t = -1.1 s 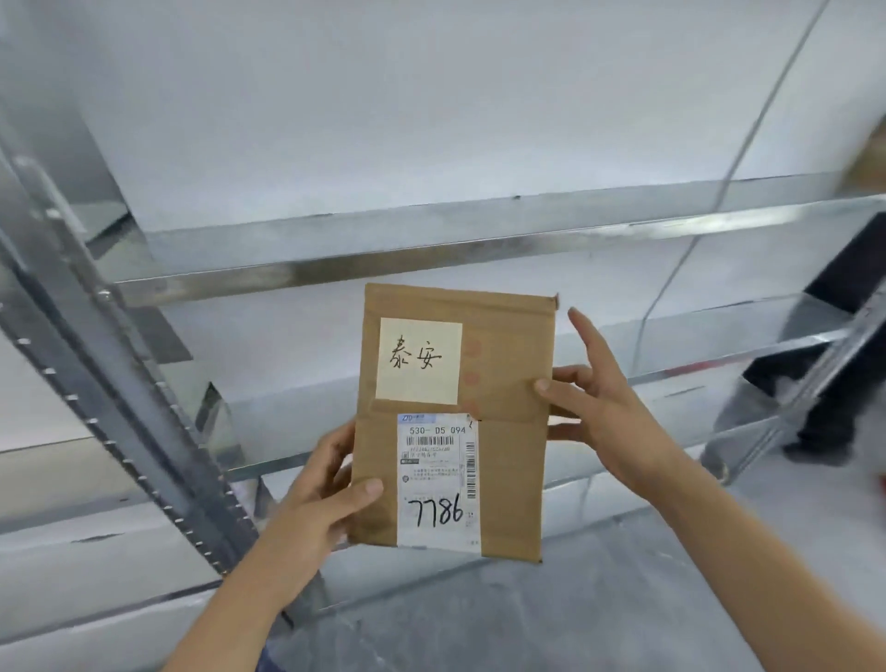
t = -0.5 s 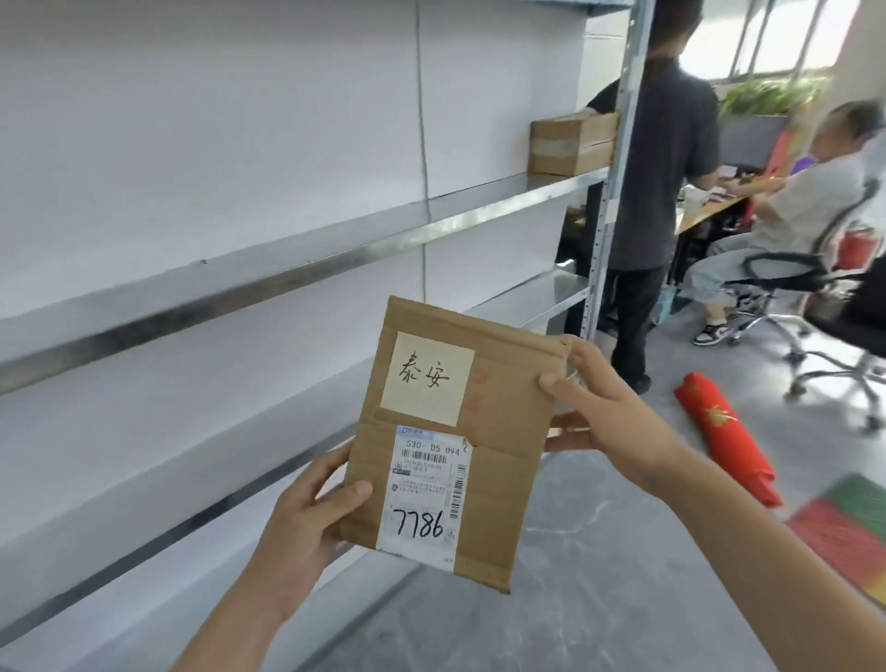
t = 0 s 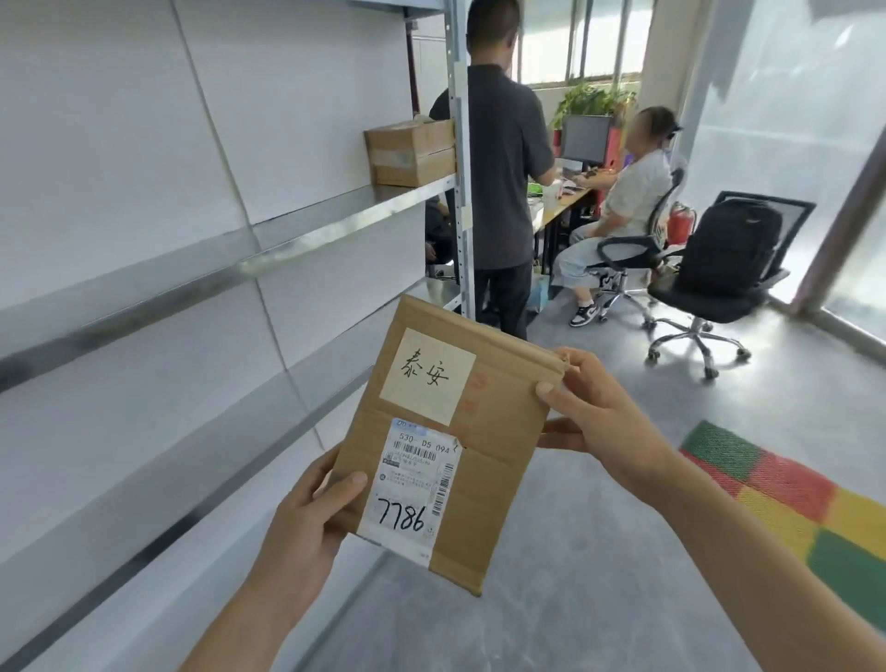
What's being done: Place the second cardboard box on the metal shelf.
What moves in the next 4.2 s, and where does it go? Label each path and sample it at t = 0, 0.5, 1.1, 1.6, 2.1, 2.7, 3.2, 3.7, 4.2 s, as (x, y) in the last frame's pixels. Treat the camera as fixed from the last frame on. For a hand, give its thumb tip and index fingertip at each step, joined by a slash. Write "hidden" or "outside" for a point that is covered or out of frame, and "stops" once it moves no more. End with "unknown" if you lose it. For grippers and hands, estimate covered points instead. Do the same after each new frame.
small cardboard box with yellow note and 7786 label: (446, 441) (452, 347) (502, 299) (511, 271) (466, 262) (432, 262) (429, 268) stops
left hand: (362, 486)/(360, 449) (393, 373)/(395, 368) (456, 317)/(451, 318) (478, 276)/(463, 281) (432, 265)/(429, 269) (404, 268)/(402, 275) (409, 278)/(397, 280) stops
right hand: (535, 383)/(536, 369) (519, 302)/(520, 291) (557, 268)/(551, 260) (556, 256)/(550, 244) (506, 246)/(503, 243) (465, 249)/(466, 250) (457, 255)/(456, 254) (450, 265)/(450, 271) (449, 266)/(448, 270)

